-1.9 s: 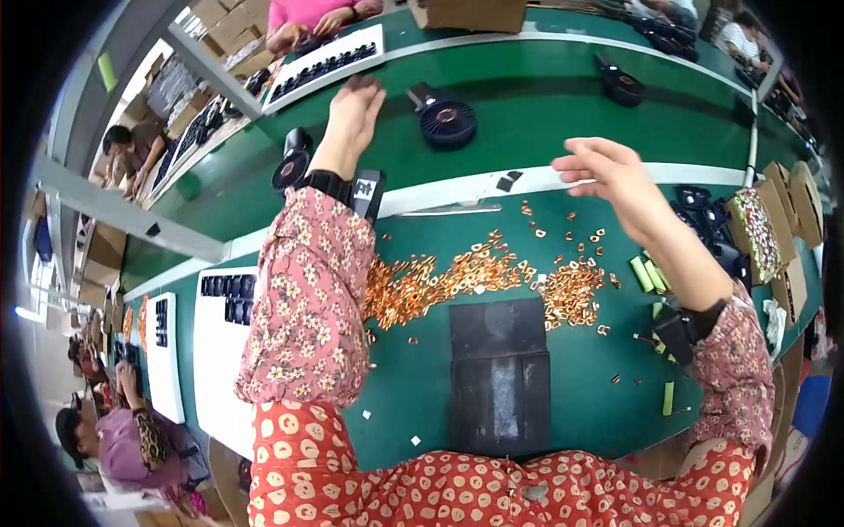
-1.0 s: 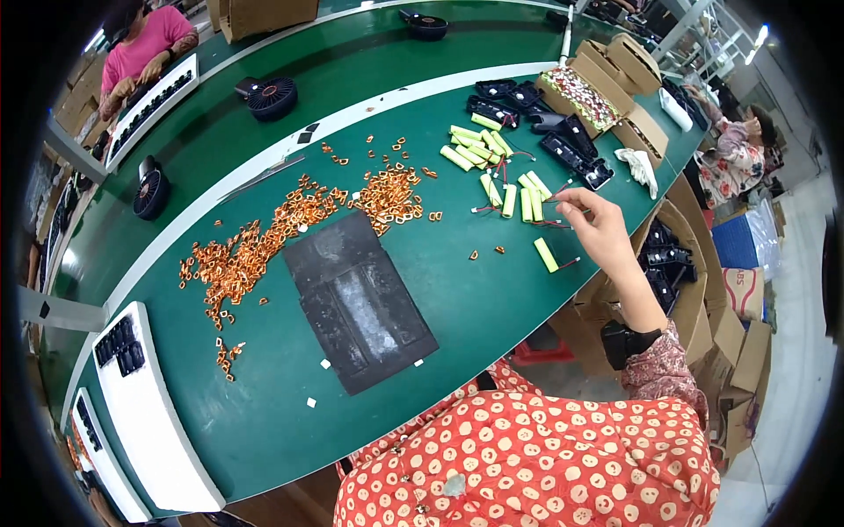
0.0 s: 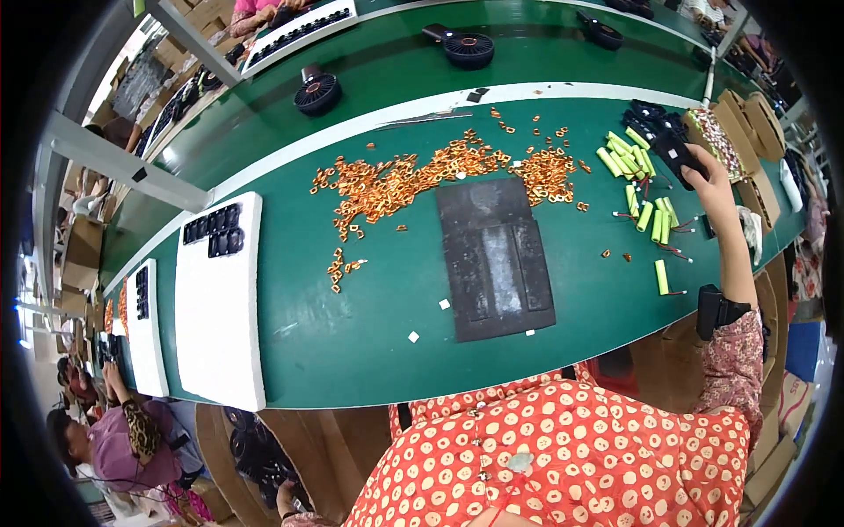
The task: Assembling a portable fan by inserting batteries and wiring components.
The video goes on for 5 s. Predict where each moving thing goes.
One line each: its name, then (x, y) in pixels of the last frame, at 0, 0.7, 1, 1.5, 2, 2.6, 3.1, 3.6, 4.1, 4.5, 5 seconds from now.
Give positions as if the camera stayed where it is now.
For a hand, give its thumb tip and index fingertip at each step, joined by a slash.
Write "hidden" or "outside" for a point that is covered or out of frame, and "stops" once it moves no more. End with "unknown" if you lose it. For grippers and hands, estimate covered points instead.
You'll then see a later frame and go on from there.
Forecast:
dark fan handle casing: (678, 158) (492, 256) (507, 265) stops
round dark fan head: hidden (191, 441) (377, 233) (530, 143) (503, 167) (499, 173) (490, 175) (495, 153) (479, 176) (474, 190) (473, 189)
small circuit board: hidden hidden hidden hidden (445, 199) (442, 204) (446, 204) (449, 204) (438, 240) (451, 259) (473, 261)
left hand: (245, 495)/(247, 487) (186, 456)/(183, 431) (307, 205)/(357, 188) (509, 247)/(515, 220) (493, 277)/(494, 271) (492, 269)/(492, 262) (342, 471)/(366, 459) (472, 205)/(462, 182) (473, 238)/(458, 231) (476, 263)/(464, 243) (473, 272)/(487, 247)
right hand: (686, 173)/(682, 150) (504, 227)/(469, 218) (494, 194)/(464, 164) (560, 127)/(521, 138) (524, 158)/(488, 162) (518, 162)/(481, 167) (518, 159)/(480, 165) (514, 130)/(488, 136) (487, 162)/(471, 157) (479, 180)/(466, 164) (497, 181)/(505, 157)

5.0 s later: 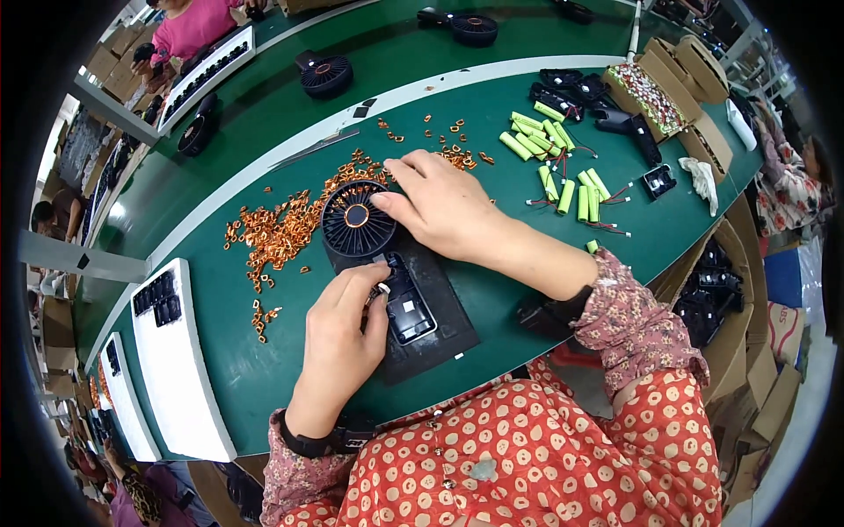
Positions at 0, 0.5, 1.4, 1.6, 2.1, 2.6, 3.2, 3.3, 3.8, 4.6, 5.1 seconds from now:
small circuit board: (378, 290) (357, 270) (356, 281) (360, 274) (335, 285) (335, 285) (335, 285) (335, 285) (345, 280) (380, 274) (379, 279)
green battery with wire lead: (566, 198) (558, 201) (538, 153) (553, 163) (494, 223) (434, 231) (443, 309) (452, 314) (465, 301) (463, 310) (453, 315)
green battery with wire lead: (549, 184) (549, 184) (533, 146) (525, 165) (487, 251) (528, 209) stops
left hand: (383, 300)/(389, 273) (376, 290)/(362, 241) (370, 282)/(360, 254) (372, 283)/(364, 257) (498, 277)/(490, 215) (457, 227)/(461, 234) (458, 304)/(452, 274) (461, 311)/(454, 280) (340, 288)/(328, 264) (384, 290)/(378, 262) (383, 285)/(381, 261)
right hand: (387, 201)/(398, 170) (566, 172)/(562, 168) (548, 121)/(538, 127) (560, 116)/(541, 125) (513, 148)/(492, 166) (500, 201)/(491, 173) (461, 232)/(441, 226) (444, 240)/(432, 237) (411, 263)/(406, 274) (407, 270)/(408, 283) (395, 271)/(397, 287)

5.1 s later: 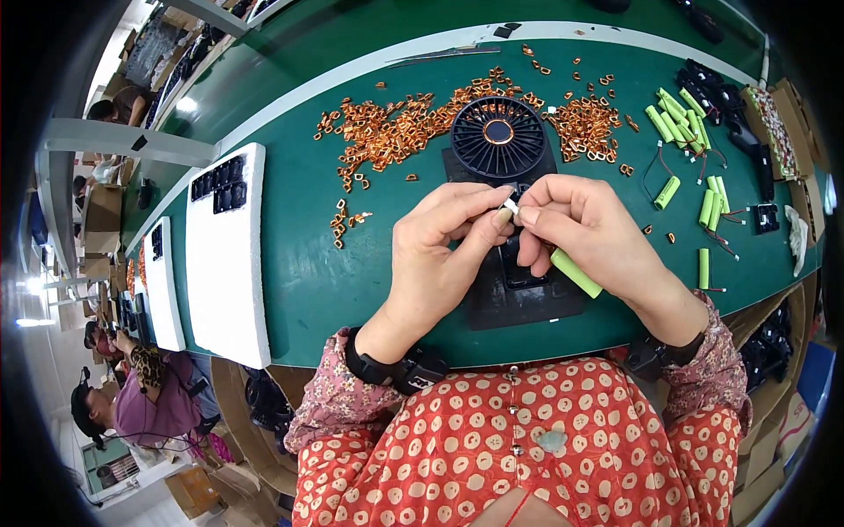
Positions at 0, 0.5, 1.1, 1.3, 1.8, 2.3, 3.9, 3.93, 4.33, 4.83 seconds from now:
small circuit board: (508, 208) (504, 200) (502, 205) (510, 206) (519, 191) (509, 198) (507, 199) (505, 199) (507, 200) (516, 201)
green battery with wire lead: (576, 273) (575, 260) (576, 245) (577, 240) (578, 229) hidden (584, 227) (582, 227) (580, 235) (586, 267)
left hand: (507, 216)/(513, 189) (502, 218)/(512, 186) (513, 212)/(513, 155) (514, 215)/(525, 152) (503, 231)/(504, 204) (501, 232)/(496, 210) (486, 238)/(529, 200) (485, 238)/(530, 200) (486, 243)/(529, 202) (494, 242)/(519, 208)
right hand: (530, 205)/(524, 224) (519, 198)/(522, 215) (540, 210)/(545, 188) (543, 214)/(548, 205) (552, 193)/(558, 190) (541, 200)/(549, 197) (581, 236)/(589, 217) (580, 236)/(590, 218) (572, 249)/(583, 228) (595, 285)/(595, 251)

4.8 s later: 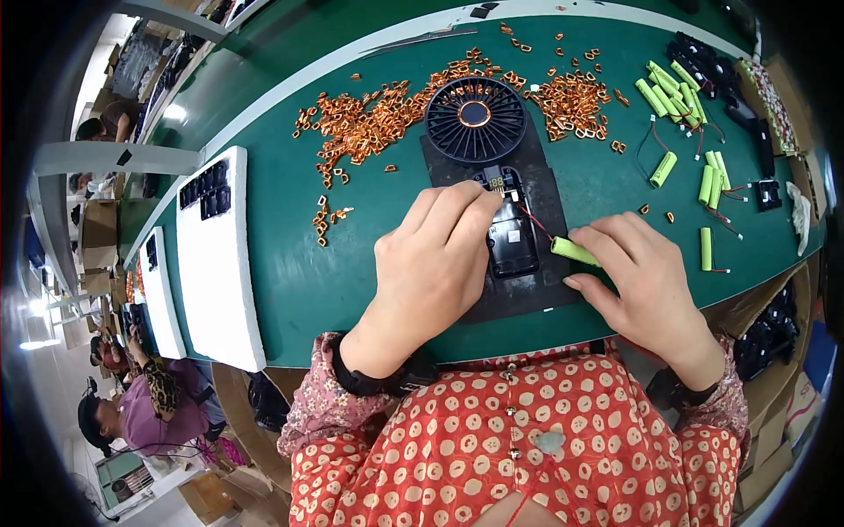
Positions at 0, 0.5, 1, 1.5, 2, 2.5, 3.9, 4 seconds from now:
green battery with wire lead: (578, 252) (526, 263) (511, 259) (521, 244) (523, 243) (517, 245) stops
left hand: (479, 230)/(501, 193) (509, 235)/(512, 198) (493, 223)/(497, 212) (495, 240)/(510, 209) (492, 231)/(492, 213) (497, 228)/(490, 218) (514, 245)/(508, 203) (515, 245)/(510, 199)
right hand: (590, 271)/(587, 234) (548, 265)/(533, 225) (526, 294)/(518, 222) (532, 281)/(527, 211) (530, 280)/(537, 212) (524, 285)/(530, 216) (534, 286)/(524, 217) (535, 285)/(525, 217)

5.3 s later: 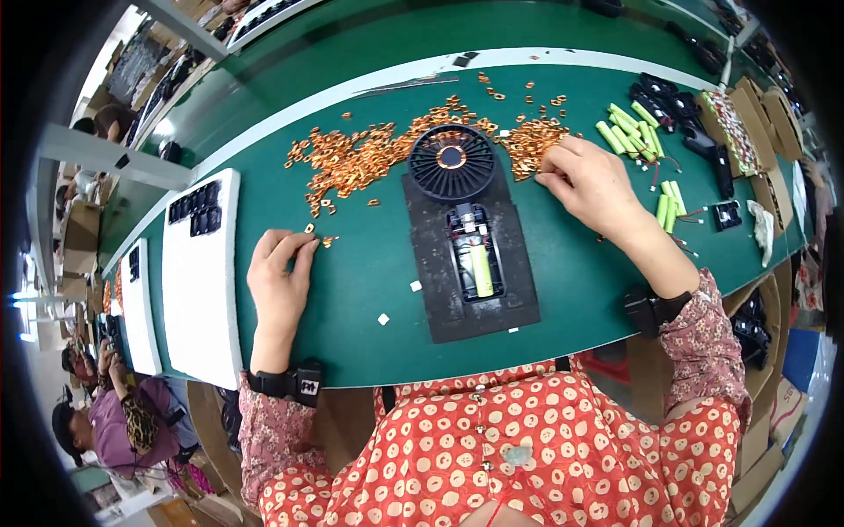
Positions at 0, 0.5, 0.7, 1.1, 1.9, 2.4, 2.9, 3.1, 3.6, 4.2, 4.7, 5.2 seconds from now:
small copper-coloured button piece: hidden hidden hidden hidden (304, 258) (311, 238) (451, 227) (459, 228) (451, 233) (457, 231) (460, 229) (454, 235)
small copper-coloured port ring: hidden hidden hidden hidden hidden (531, 200) (506, 213) (506, 214) (505, 219) (500, 222) (501, 223) hidden
left hand: (320, 243)/(316, 238) (339, 244)/(338, 232) (341, 234)/(337, 232) (339, 130)/(333, 131) (316, 260)/(311, 258) (315, 243)/(313, 233) (456, 239)/(451, 230) (460, 238)/(454, 230) (455, 238)/(445, 229) (455, 236)/(443, 216) (457, 232)/(445, 212) (398, 227)/(382, 208)
right hand: (557, 177)/(565, 170) (567, 171)/(570, 165) (567, 165)/(571, 160) (572, 172)/(574, 169) (570, 186)/(570, 181) (545, 199)/(546, 197) (520, 212)/(522, 209) (519, 213)/(521, 209) (518, 215)/(522, 211) (513, 222)/(520, 221) (516, 218)/(529, 210) (534, 205)/(541, 202)

